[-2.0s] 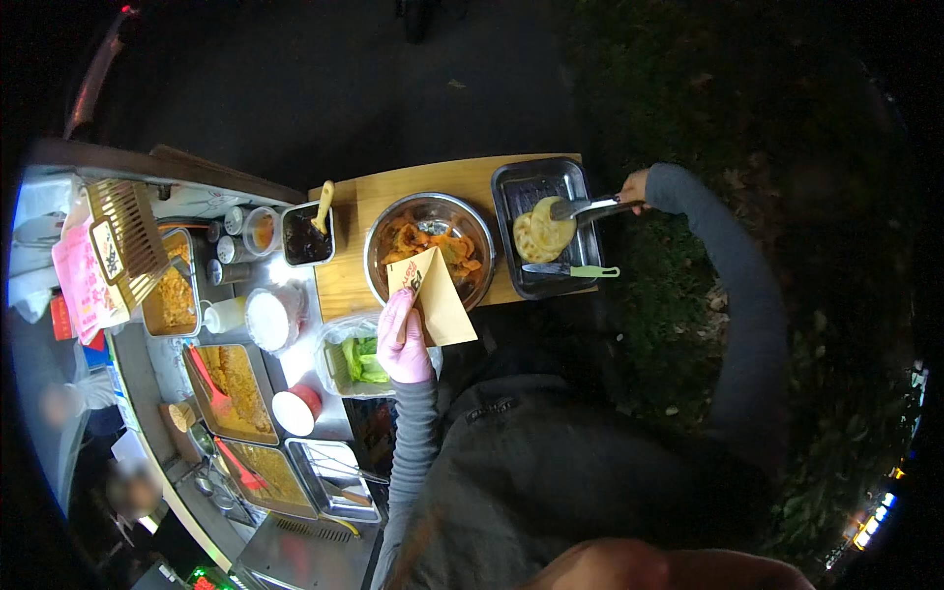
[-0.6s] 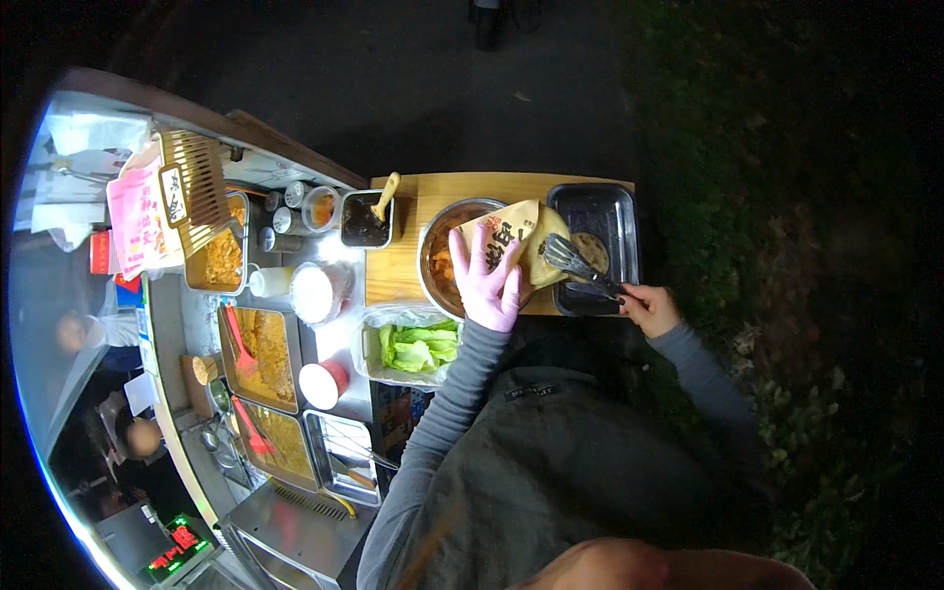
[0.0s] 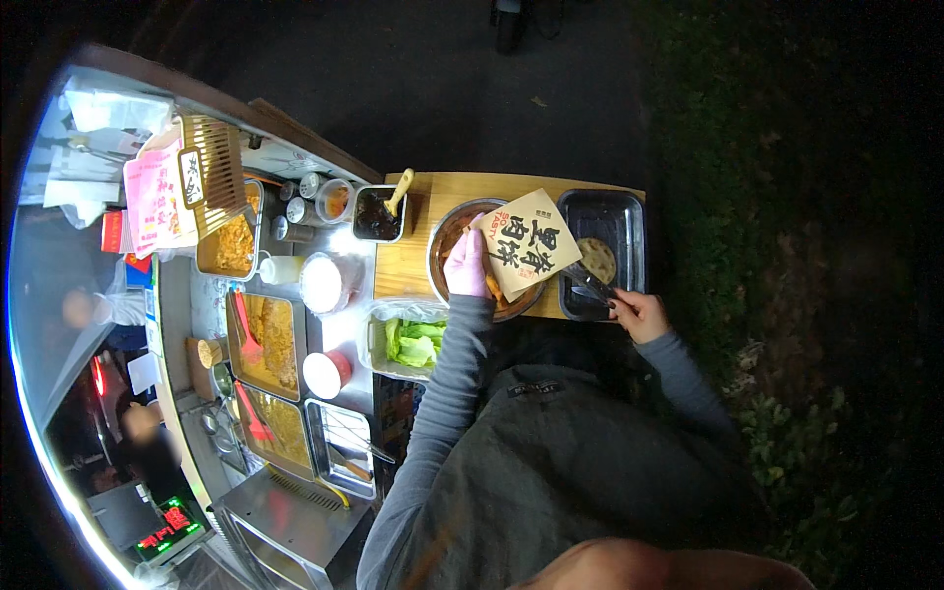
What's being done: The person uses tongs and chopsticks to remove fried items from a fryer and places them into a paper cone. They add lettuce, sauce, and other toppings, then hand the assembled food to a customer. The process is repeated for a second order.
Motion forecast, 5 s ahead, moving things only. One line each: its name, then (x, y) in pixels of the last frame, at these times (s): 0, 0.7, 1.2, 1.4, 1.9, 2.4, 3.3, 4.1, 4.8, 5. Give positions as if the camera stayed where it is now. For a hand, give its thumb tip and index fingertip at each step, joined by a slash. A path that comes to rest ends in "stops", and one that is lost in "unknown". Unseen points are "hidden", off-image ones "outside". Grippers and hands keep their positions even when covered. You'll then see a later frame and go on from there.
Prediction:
metal tongs: (593, 286) (624, 241) (620, 235) stops
printed brown paper pouch: (528, 243) (493, 255) (468, 278) (455, 277) (419, 285) (405, 303) (389, 285) (393, 314) (361, 305) (372, 294)
round flatbread bun: (524, 243) (490, 236) (457, 266) (448, 270) (416, 284) (398, 301) (377, 278) (414, 292) (372, 298) (380, 295)
green-handled knife: (615, 300) (615, 300) (615, 300) (619, 301) (510, 302) (463, 327) (417, 302) (409, 318) (407, 325) (392, 328)
left hand: (479, 236)/(474, 220) (460, 251)/(476, 229) (441, 271)/(445, 249) (423, 278)/(440, 249) (395, 283)/(402, 263) (366, 300)/(378, 276) (363, 303)/(379, 268) (378, 326)/(376, 287) (346, 324)/(353, 292) (349, 319)/(358, 288)
right hand: (612, 303)/(609, 290) (655, 273)/(659, 251) (631, 304)/(638, 280) (635, 309)/(640, 298) (562, 319)/(550, 293) (532, 335)/(517, 313) (452, 313)/(447, 295) (444, 320)/(434, 307) (434, 326)/(426, 311) (420, 333)/(407, 315)

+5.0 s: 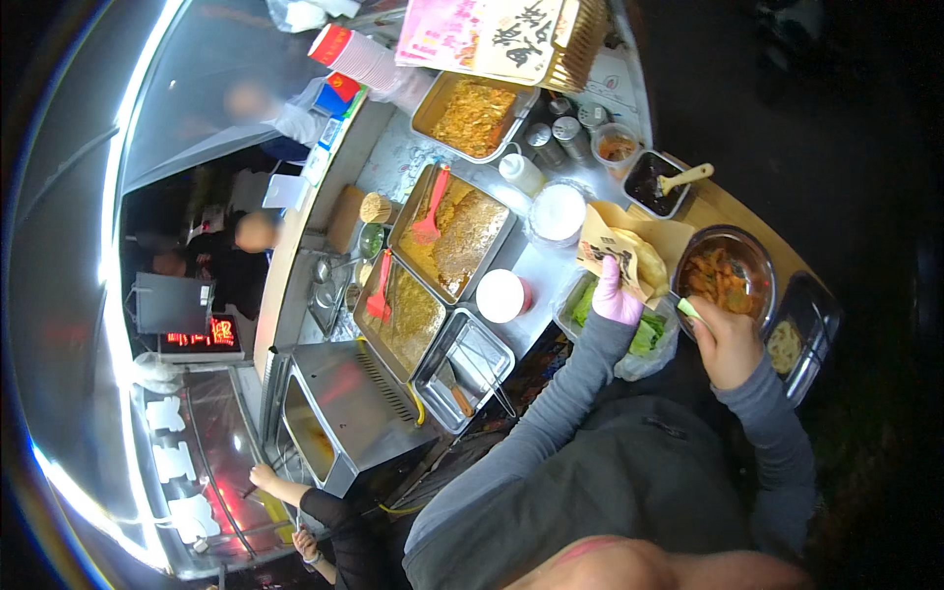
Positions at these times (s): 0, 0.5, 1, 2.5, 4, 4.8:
metal tongs: (813, 335) (813, 335) (813, 335) (806, 330) (744, 281) (828, 308)
printed brown paper pouch: (631, 254) (616, 233) (618, 257) (666, 260) (677, 259) (656, 257)
round flatbread bun: (639, 260) (610, 248) (636, 255) (675, 267) (682, 272) (658, 275)
green-handled knife: (681, 304) (676, 299) (705, 287) (785, 385) stops
left hand: (598, 263)/(617, 239) (590, 253)/(612, 230) (593, 248)/(625, 230) (646, 241)/(670, 230) (620, 248)/(686, 232) (613, 247)/(659, 233)
right hand: (698, 323)/(694, 299) (689, 322)/(692, 302) (721, 303)/(717, 288) (805, 362)/(821, 340) (781, 319)/(781, 292) (840, 346)/(850, 321)

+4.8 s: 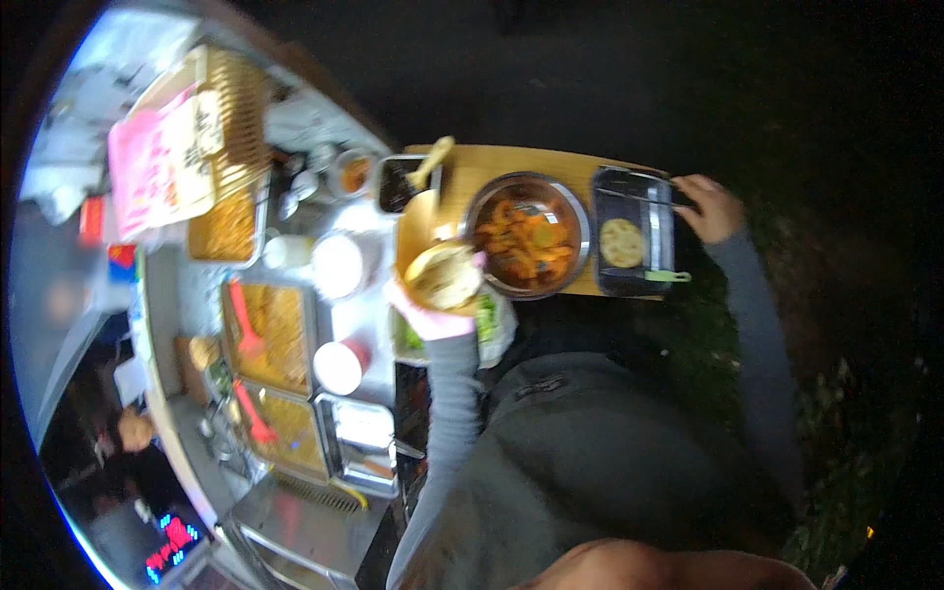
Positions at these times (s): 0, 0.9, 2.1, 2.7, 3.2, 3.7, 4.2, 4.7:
printed brown paper pouch: (432, 261) (381, 303) (377, 289) (380, 287) (383, 286) (380, 265) (381, 229) (374, 229)
round flatbread bun: (444, 276) (386, 309) (380, 294) (384, 295) (388, 291) (386, 267) (390, 228) (390, 243)
wooden sauce brush: (429, 162) (423, 167) (433, 185) (419, 191) (436, 189) (451, 183) (420, 195) (342, 238)
left hand: (386, 280)/(422, 238) (358, 314)/(369, 280) (353, 299)/(368, 271) (352, 307)/(367, 272) (354, 304)/(368, 270) (351, 287)/(367, 254) (348, 249)/(374, 213) (333, 257)/(367, 211)
right hand: (679, 212)/(677, 183) (432, 158)/(436, 149) (471, 161)/(462, 171) (450, 176)/(444, 178) (477, 168)/(468, 175) (498, 162)/(485, 167) (493, 151)/(477, 156) (421, 251)/(397, 235)

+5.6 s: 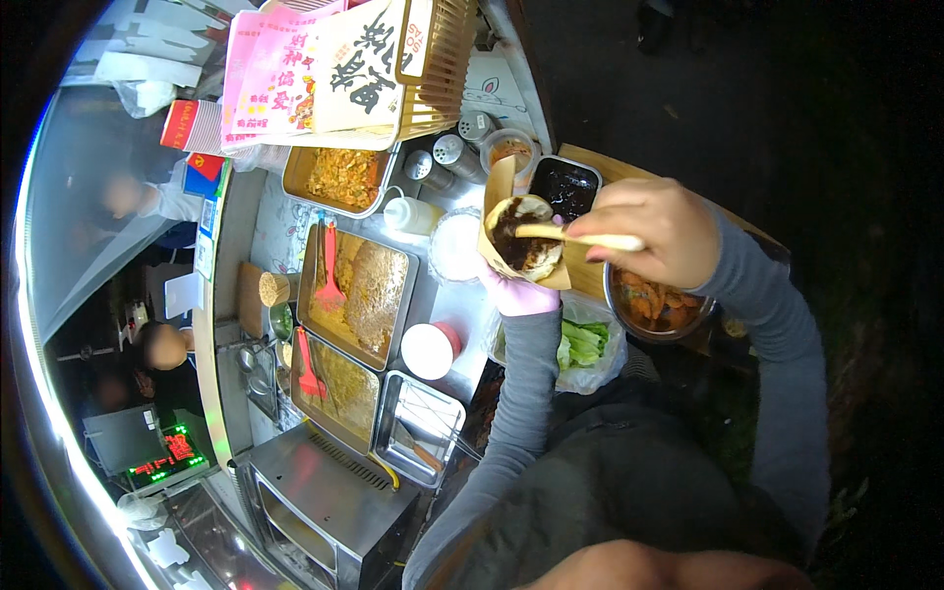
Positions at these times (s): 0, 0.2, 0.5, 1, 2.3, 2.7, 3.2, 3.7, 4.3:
metal tongs: hidden hidden hidden hidden hidden hidden hidden (770, 282) (791, 267)
printed brown paper pouch: (519, 233) (510, 227) (504, 238) (506, 242) (495, 228) (492, 234) (464, 287) (442, 322) (438, 371)
round flatbread bun: (525, 237) (516, 233) (510, 253) (515, 254) (498, 236) (499, 245) (470, 295) (450, 329) (447, 374)
wooden sauce brush: (569, 236) (582, 221) (577, 268) (558, 296) (567, 225) (559, 235) (590, 175) stops
left hand: (468, 248)/(493, 209) (461, 247)/(479, 210) (460, 248)/(477, 204) (458, 252)/(481, 212) (447, 244)/(469, 205) (440, 253)/(465, 211) (440, 292)/(452, 257) (425, 327)/(440, 291) (422, 369)/(427, 338)
right hand: (602, 258)/(586, 227) (612, 261)/(597, 229) (591, 307)/(573, 271) (580, 328)/(557, 296) (610, 218)/(589, 201) (591, 263)/(570, 235) (602, 159)/(601, 155) (780, 331)/(784, 279) (794, 298)/(799, 267)

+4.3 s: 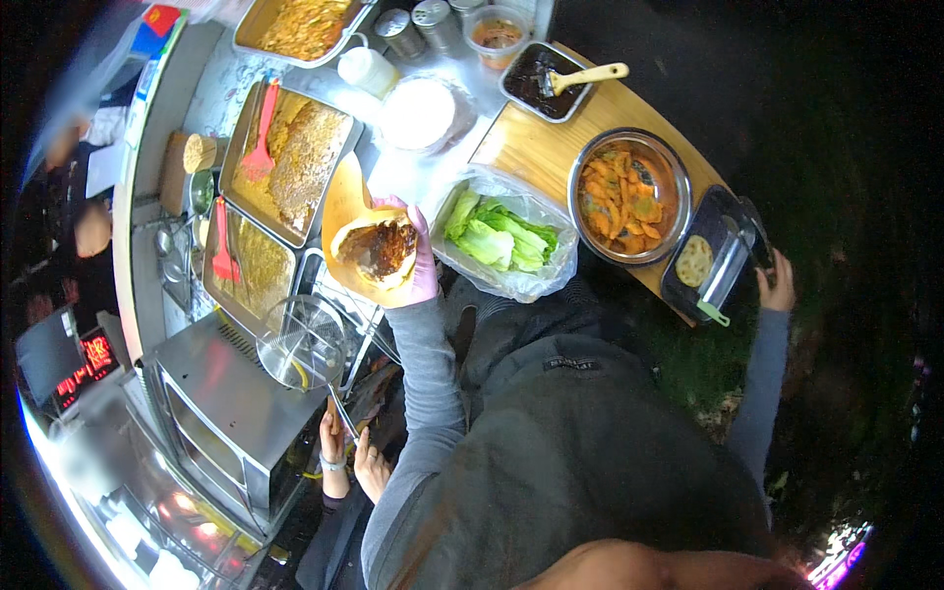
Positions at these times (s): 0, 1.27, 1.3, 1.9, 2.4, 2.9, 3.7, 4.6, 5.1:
metal tongs: (757, 240) (531, 231) (529, 227) (498, 218) (519, 225) (561, 196) (648, 199) (659, 222) (672, 219)
printed brown paper pouch: (366, 243) (390, 269) (391, 270) (428, 244) (475, 205) (512, 185) (527, 176) (604, 177) (607, 165)
round flatbread bun: (376, 249) (398, 276) (399, 276) (428, 252) (486, 218) (518, 197) (528, 192) (602, 193) (604, 179)
green lettuce leaf: hidden (489, 232) (488, 231) (410, 246) (448, 229) (501, 200) (514, 187) (590, 173) (587, 157)
bunch of fried strips: hidden hidden hidden hidden hidden hidden (614, 217) (640, 194) (646, 181)
left hand: (347, 239)/(360, 203) (362, 269)/(371, 236) (363, 269)/(372, 236) (385, 254)/(413, 217) (423, 218)/(466, 185) (454, 188)/(500, 160) (473, 169)/(521, 151) (553, 160)/(599, 154) (557, 153)/(604, 145)
right hand: (752, 270)/(765, 242) (556, 235)/(562, 225) (552, 231)/(558, 223) (553, 232)/(541, 205) (603, 235)/(580, 203) (635, 216)/(623, 187) (657, 217)/(656, 199) (702, 266)/(704, 233) (710, 265)/(714, 235)

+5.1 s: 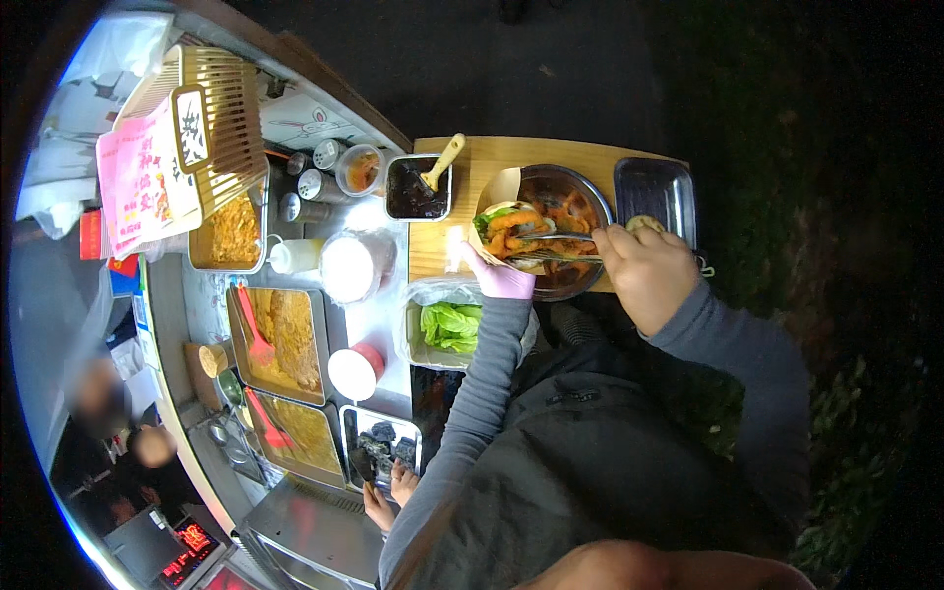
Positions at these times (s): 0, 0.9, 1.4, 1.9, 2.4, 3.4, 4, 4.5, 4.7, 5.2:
metal tongs: (561, 246) (591, 248) (587, 244) (550, 203) (524, 252) (569, 242) (542, 247) (560, 244) (534, 252) (562, 202)
printed brown paper pouch: (506, 223) (511, 241) (474, 247) (436, 271) (484, 252) (436, 286) (486, 257) (487, 245) (493, 247) (434, 274)
round flatbread bun: (510, 236) (512, 246) (475, 253) (438, 278) (488, 260) (438, 290) (489, 261) (490, 252) (495, 253) (436, 281)
green lettuce leaf: (491, 223) (488, 233) (448, 246) (411, 276) (465, 254) (415, 290) (466, 251) (465, 247) (469, 248) (408, 284)
bunch of fried strips: (515, 233) (510, 244) (475, 254) (438, 280) (487, 263) (440, 295) (490, 268) (490, 257) (493, 259) (435, 289)
bunch of fried strips: hidden hidden hidden hidden hidden (532, 250) (485, 254) (497, 242) (498, 242) (437, 273)
left hand: (458, 242)/(495, 206) (501, 238)/(500, 214) (455, 258)/(473, 221) (415, 280)/(427, 247) (460, 263)/(477, 231) (410, 296)/(422, 261) (464, 257)/(476, 231) (461, 253)/(488, 220) (465, 255)/(487, 224) (412, 281)/(422, 249)
right hand: (616, 263)/(604, 234) (655, 272)/(648, 244) (644, 247)/(638, 221) (581, 200)/(580, 193) (586, 256)/(572, 229) (612, 248)/(608, 232) (603, 250)/(592, 224) (622, 251)/(606, 216) (600, 253)/(584, 229) (583, 211)/(574, 194)

